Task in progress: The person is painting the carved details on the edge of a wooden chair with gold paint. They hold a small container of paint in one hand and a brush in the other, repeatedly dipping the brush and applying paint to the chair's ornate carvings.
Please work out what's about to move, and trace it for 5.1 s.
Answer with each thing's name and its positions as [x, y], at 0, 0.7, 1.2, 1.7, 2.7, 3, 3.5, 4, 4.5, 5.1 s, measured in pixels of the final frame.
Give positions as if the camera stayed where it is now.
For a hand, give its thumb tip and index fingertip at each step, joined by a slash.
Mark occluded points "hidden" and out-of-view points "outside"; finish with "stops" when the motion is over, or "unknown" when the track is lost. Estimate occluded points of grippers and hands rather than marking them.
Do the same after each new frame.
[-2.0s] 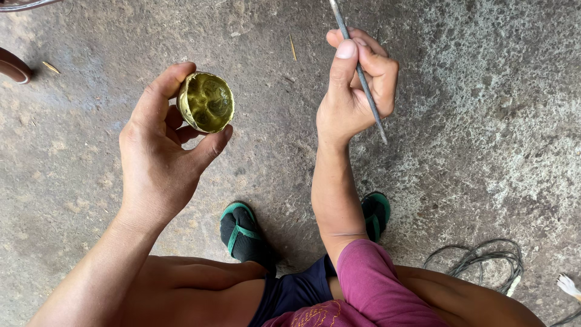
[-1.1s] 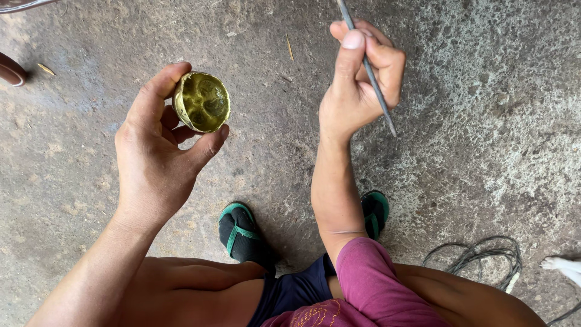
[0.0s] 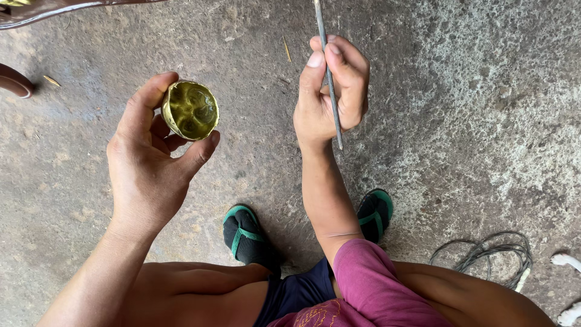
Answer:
small cup of gold paint: [191, 110] [190, 110] [189, 108] [189, 109] [190, 110] [189, 110] [191, 109] [193, 110] [183, 110] [181, 124]
thin grey-handled paintbrush: [329, 73] [323, 68] [326, 72] [318, 73] [316, 75] [310, 71] [313, 75] [329, 64] [349, 48] [331, 69]
left hand: [215, 135]/[174, 76] [215, 134]/[173, 77] [214, 134]/[172, 75] [215, 134]/[171, 76] [215, 135]/[173, 76] [215, 135]/[173, 76] [215, 134]/[172, 77] [216, 135]/[172, 75] [207, 134]/[160, 79] [200, 149]/[154, 86]
right hand: [319, 55]/[329, 50] [315, 51]/[324, 46] [315, 53]/[326, 49] [306, 56]/[315, 53] [309, 58]/[317, 56] [304, 52]/[311, 49] [304, 62]/[314, 58] [324, 53]/[328, 53] [346, 30]/[345, 30] [327, 64]/[336, 54]

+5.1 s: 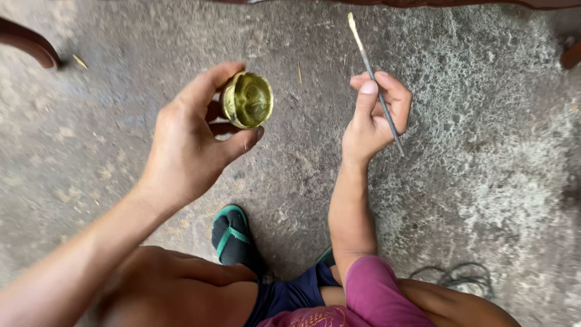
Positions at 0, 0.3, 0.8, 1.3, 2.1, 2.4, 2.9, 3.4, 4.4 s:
small cup of gold paint: [247, 100] [213, 113] [214, 142] [221, 146] [217, 130] [214, 130] [216, 126] [223, 133] [224, 138]
thin grey-handled paintbrush: [375, 84] [369, 79] [353, 45] [335, 35] [260, 144] [265, 142] [290, 130] [356, 49] [361, 39]
left hand: [255, 126]/[235, 61] [222, 137]/[199, 83] [220, 156]/[204, 122] [227, 160]/[212, 127] [225, 150]/[202, 107] [223, 150]/[199, 106] [225, 144]/[202, 103] [231, 150]/[211, 110] [232, 152]/[214, 116]
right hand: [373, 79]/[382, 73] [364, 71]/[371, 69] [349, 32]/[340, 29] [332, 19]/[321, 18] [247, 141]/[246, 133] [250, 139]/[250, 131] [283, 130]/[289, 122] [351, 35]/[349, 31] [352, 25]/[351, 20]

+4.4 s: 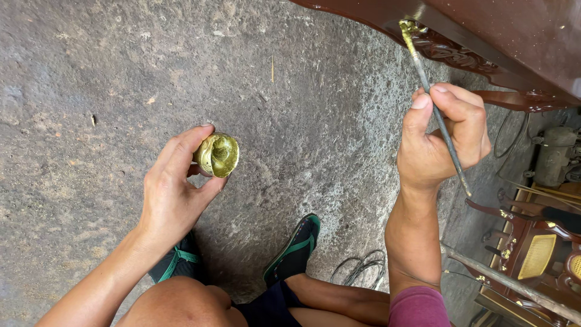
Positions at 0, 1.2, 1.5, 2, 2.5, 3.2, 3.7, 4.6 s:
small cup of gold paint: [217, 155] [213, 155] [211, 155] [213, 153] [295, 147] [335, 166] [331, 166] [327, 167]
thin grey-handled paintbrush: [437, 112] [450, 110] [452, 113] [475, 152] [492, 224] [419, 134] [419, 128] [429, 132]
left hand: [222, 172]/[209, 127] [218, 171]/[205, 128] [218, 172]/[205, 129] [220, 170]/[207, 125] [289, 173]/[303, 121] [323, 190]/[341, 133] [323, 192]/[339, 135] [321, 194]/[334, 136]
right hand: [426, 91]/[437, 93] [443, 102]/[453, 103] [447, 103]/[456, 104] [461, 143]/[479, 138] [476, 204]/[494, 208] [410, 127]/[424, 127] [411, 120]/[426, 121] [418, 125]/[435, 124]

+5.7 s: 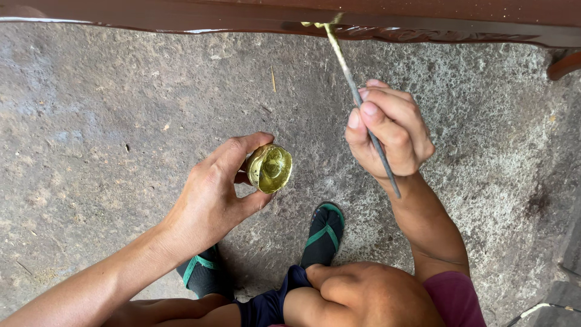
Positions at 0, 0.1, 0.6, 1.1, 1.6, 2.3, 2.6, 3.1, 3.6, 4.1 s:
small cup of gold paint: [270, 168] [270, 169] [269, 169] [272, 147] [302, 150] [304, 155] [303, 152] [301, 151] [276, 165] [268, 164]
thin grey-handled paintbrush: [362, 111] [361, 112] [362, 115] [423, 160] [406, 201] [385, 196] [397, 155] [406, 146] [394, 117] [392, 103]
left hand: [269, 195]/[269, 138] [270, 195]/[269, 138] [271, 194]/[268, 138] [275, 173]/[272, 121] [299, 175]/[303, 123] [298, 179]/[308, 127] [299, 175]/[308, 125] [303, 178]/[303, 119] [279, 198]/[273, 130] [272, 193]/[264, 130]
right hand: [354, 113]/[366, 105] [354, 114]/[366, 106] [354, 116]/[368, 108] [413, 162]/[429, 155] [385, 191]/[401, 187] [352, 179]/[366, 181] [392, 147]/[397, 159] [414, 142]/[411, 145] [386, 114]/[401, 108] [383, 102]/[399, 97]

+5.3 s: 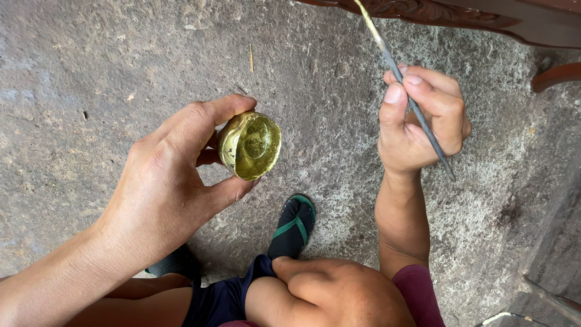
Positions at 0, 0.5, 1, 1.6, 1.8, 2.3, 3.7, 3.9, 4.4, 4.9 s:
small cup of gold paint: [250, 145] [245, 145] [243, 143] [239, 142] [239, 142] [239, 138] [242, 125] [259, 126] stops
thin grey-handled paintbrush: [405, 87] [412, 96] [415, 93] [403, 88] [403, 87] [396, 87] [402, 141] [375, 194] [354, 178] [382, 127]
left hand: [251, 181]/[247, 105] [248, 180]/[244, 102] [248, 178]/[240, 101] [244, 176]/[234, 103] [244, 177]/[234, 102] [245, 172]/[234, 98] [248, 158]/[237, 89] [261, 152]/[257, 89] [256, 156]/[258, 93] [262, 156]/[253, 90]
right hand: [391, 86]/[409, 81] [407, 98]/[421, 95] [405, 91]/[420, 87] [398, 90]/[412, 86] [397, 89]/[411, 84] [394, 95]/[408, 91] [407, 151]/[421, 141] [358, 187]/[370, 174] [325, 158]/[336, 155] [397, 128]/[398, 125]

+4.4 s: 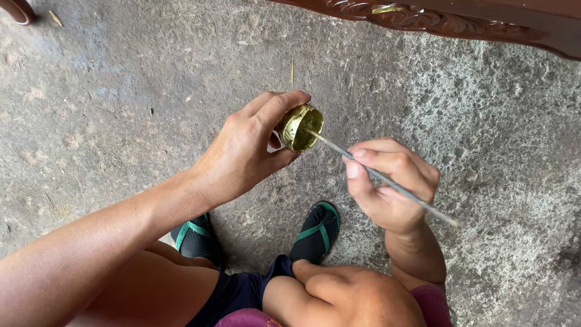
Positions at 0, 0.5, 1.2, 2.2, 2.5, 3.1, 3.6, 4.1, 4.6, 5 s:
small cup of gold paint: [301, 127] [300, 124] [292, 118] stops
thin grey-handled paintbrush: [381, 178] [412, 140] [416, 114] [420, 111] [416, 110] [422, 111] [416, 109] [416, 110] [420, 109] [425, 111]
left hand: [295, 151]/[306, 95] [300, 150]/[302, 93] [294, 146]/[293, 86] [292, 147]/[291, 87] [293, 147]/[292, 87] [291, 147]/[291, 88] stops
right hand: [356, 158]/[367, 155] [427, 142]/[428, 140] [410, 121]/[425, 120] [412, 118]/[427, 117] [409, 121]/[425, 119] [413, 121]/[428, 119] [411, 120]/[427, 118] [410, 121]/[426, 119] [414, 120]/[429, 117] [419, 124]/[433, 123]

